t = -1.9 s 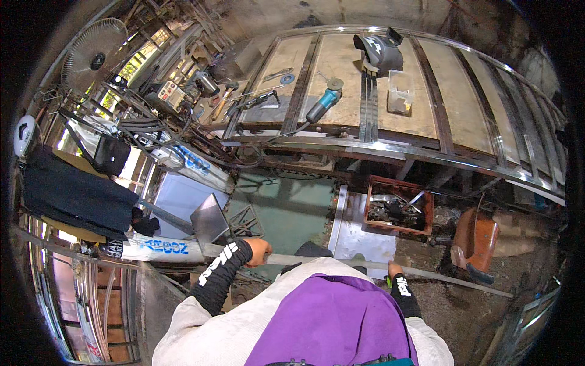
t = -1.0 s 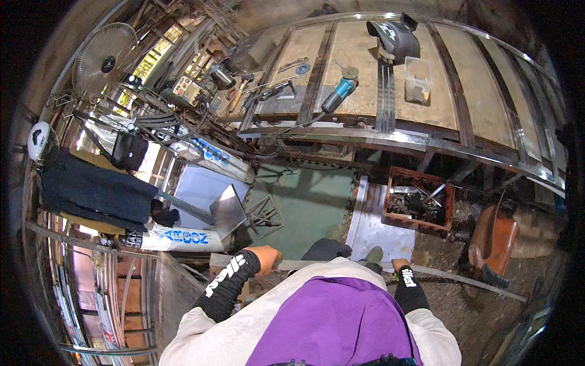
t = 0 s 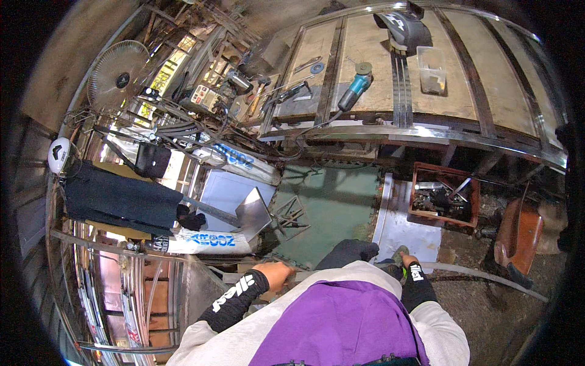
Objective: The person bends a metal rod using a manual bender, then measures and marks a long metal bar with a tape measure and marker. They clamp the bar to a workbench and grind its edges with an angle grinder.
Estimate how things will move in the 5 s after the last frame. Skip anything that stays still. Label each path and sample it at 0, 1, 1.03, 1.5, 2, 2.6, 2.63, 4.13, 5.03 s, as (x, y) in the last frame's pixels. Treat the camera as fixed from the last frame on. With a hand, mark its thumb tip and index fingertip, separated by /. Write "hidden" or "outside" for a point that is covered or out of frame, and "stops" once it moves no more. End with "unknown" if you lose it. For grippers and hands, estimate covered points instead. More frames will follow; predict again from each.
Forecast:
long flat metal bar: (393, 264) (433, 260) (433, 261) (427, 259) (414, 265) (378, 276) (379, 276) (496, 250) (561, 157)
green tape measure: (404, 272) (391, 264) (391, 262) hidden hidden (394, 286) (395, 286) (545, 285) hidden
left hand: (285, 283)/(293, 272) (268, 259)/(271, 251) (268, 257)/(271, 249) (266, 237)/(271, 231) (264, 239)/(267, 233) (266, 224)/(271, 215) (267, 222)/(271, 213) (322, 194)/(321, 185) (353, 209)/(351, 199)
right hand: (399, 253)/(404, 258) (397, 250)/(399, 253) (397, 250)/(400, 253) (401, 245)/(402, 251) (404, 255)/(409, 260) (407, 277)/(418, 272) (409, 278)/(419, 273) unknown

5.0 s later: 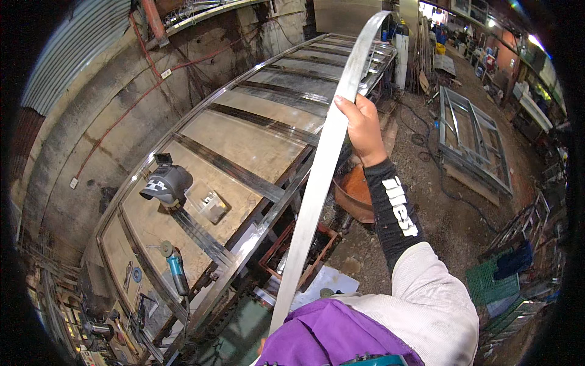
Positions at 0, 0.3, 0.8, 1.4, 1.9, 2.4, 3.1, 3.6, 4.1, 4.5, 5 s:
long flat metal bar: (327, 156) (304, 147) (287, 191) (283, 156) (304, 154) (272, 194) (239, 196) (227, 215) stops
green tape measure: hidden hidden (300, 188) (297, 140) (316, 138) (340, 149) (346, 238) (279, 258) (217, 270) stops
left hand: (274, 338)/(264, 336) (266, 328)/(259, 327) (259, 362)/(246, 357) (282, 335)/(270, 332) (280, 317)/(270, 315) (232, 297)/(225, 289) (230, 257)/(214, 249) (228, 310)/(229, 303) (208, 299)/(208, 300) (213, 298)/(214, 297) (214, 297)/(215, 298)
right hand: (337, 100)/(331, 108) (307, 92)/(305, 97) (286, 168)/(287, 171) (289, 118)/(287, 121) (312, 118)/(313, 122) (327, 131)/(330, 142) (327, 228)/(329, 231) (212, 316)/(201, 289) (220, 270)/(219, 269) (223, 266)/(223, 264) (223, 269)/(218, 267)

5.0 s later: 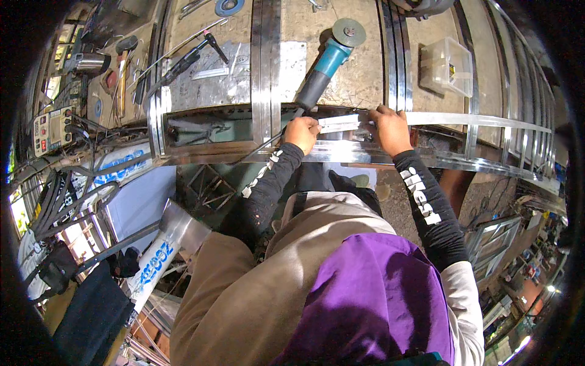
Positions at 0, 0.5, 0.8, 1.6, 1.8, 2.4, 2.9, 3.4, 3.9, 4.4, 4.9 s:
green tape measure: (369, 120) (366, 121) (370, 118) (366, 62) stops
silver locking pliers: (193, 7) (193, 7) (193, 7) (193, 7) (193, 7) outside (203, 4) (213, 59) (193, 30) (196, 30) (196, 25)
left hand: (318, 126)/(316, 125) (318, 126)/(314, 125) (317, 127)/(312, 127) (264, 187)/(262, 187) (237, 153)/(234, 157) (206, 17)/outside (202, 28)/(200, 24) (236, 85)/(242, 94) (217, 37)/(220, 45) (225, 37)/(223, 46) (221, 31)/(219, 45)
right hand: (374, 125)/(370, 116) (369, 127)/(372, 116) (361, 130)/(367, 112) (333, 76)/(344, 75) (320, 81)/(336, 83) (356, 180)/(360, 175) (335, 163)/(336, 158) (230, 87)/(241, 95) (213, 45)/(225, 50) (218, 44)/(223, 47) (215, 41)/(223, 44)

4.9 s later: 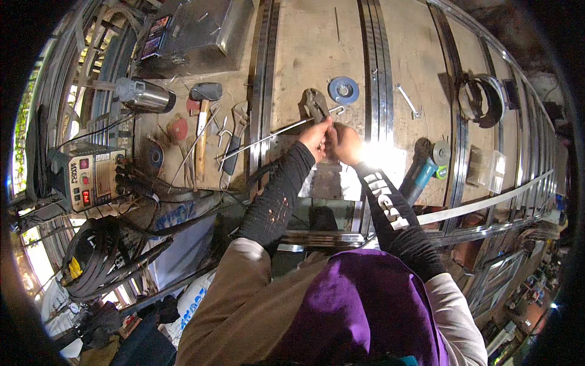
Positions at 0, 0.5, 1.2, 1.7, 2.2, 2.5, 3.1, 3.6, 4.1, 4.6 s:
long flat metal bar: (484, 203) (484, 203) (484, 203) (484, 203) (462, 206) (467, 223) (466, 259) (468, 262) (470, 229) (477, 261)
silver locking pliers: (319, 111) (323, 132) (349, 157) (442, 252) (422, 285) (419, 279) (408, 282) (408, 278) (381, 284) (410, 308)
left hand: (330, 116)/(326, 131) (335, 152)/(332, 170) (335, 167)/(328, 183) (386, 223)/(383, 221) (408, 203)/(401, 199) (423, 216)/(415, 214) (444, 258)/(439, 257) (441, 257)/(437, 256) (416, 210)/(411, 206) (401, 249)/(391, 248)
right hand: (329, 130)/(331, 132) (339, 142)/(329, 152) (355, 166)/(351, 169) (433, 269)/(427, 245) (394, 290)/(410, 277) (391, 286)/(410, 273) (377, 278)/(394, 273) (377, 270)/(390, 268) (353, 279)/(361, 276) (405, 297)/(404, 286)

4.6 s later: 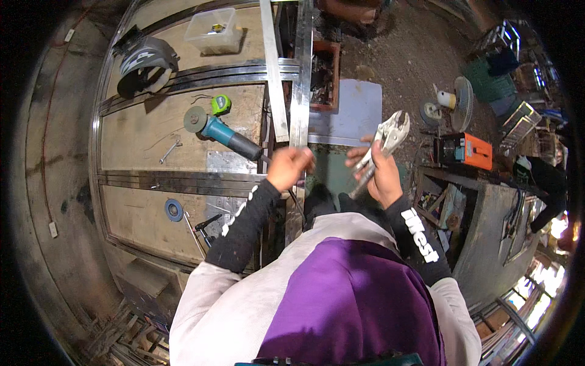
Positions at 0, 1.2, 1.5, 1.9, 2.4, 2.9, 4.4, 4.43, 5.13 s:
long flat metal bar: (271, 57) (271, 57) (271, 57) (271, 57) (270, 69) (277, 67) (264, 12) (262, 10) outside
silver locking pliers: (384, 145) (381, 135) (384, 137) (388, 136) (386, 147) (310, 172) (312, 164) (317, 163) (379, 136)
left hand: (307, 150)/(309, 159) (337, 169)/(348, 188) (344, 175)/(339, 168) (340, 169)/(349, 189) (285, 122)/(276, 120) (286, 106)/(290, 108) (276, 114)/(281, 114) (268, 117)/(273, 115) (323, 165)/(328, 182)
right hand: (374, 143)/(361, 142) (358, 144)/(363, 120) (362, 139)/(370, 121) (362, 140)/(371, 120) (368, 150)/(370, 138) (309, 190)/(314, 178) (313, 181)/(321, 182) (316, 180)/(324, 182) (354, 140)/(361, 126)

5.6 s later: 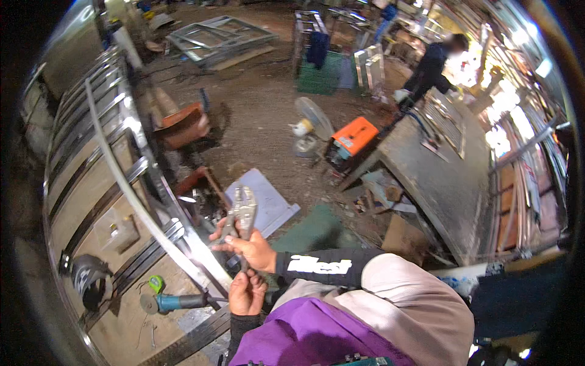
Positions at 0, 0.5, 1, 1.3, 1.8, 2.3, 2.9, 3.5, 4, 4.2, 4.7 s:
long flat metal bar: (121, 178) (121, 178) (121, 178) (122, 188) (157, 227) (157, 232) (157, 232) (158, 232) (151, 237) (147, 247) (142, 243)
silver locking pliers: (241, 216) (260, 223) (261, 220) (270, 221) (246, 280) (236, 279) (236, 279) (237, 279) (239, 278) (238, 281) (236, 272)
left hand: (237, 271)/(249, 273) (240, 263)/(256, 267) (254, 266)/(248, 264) (196, 262)/(185, 261) (190, 254)/(192, 256) (191, 244)/(194, 246) (190, 242)/(194, 245) (193, 243)/(195, 245) (237, 294)/(233, 288) (284, 310)/(268, 297) (284, 300)/(276, 292)
right hand: (227, 239)/(220, 225) (246, 230)/(246, 222) (247, 228)/(246, 220) (258, 233)/(258, 225) (251, 292)/(253, 281) (238, 292)/(243, 285) (237, 292)/(244, 288) (238, 293)/(245, 287) (241, 293)/(247, 288) (239, 296)/(245, 292) (237, 292)/(242, 289)

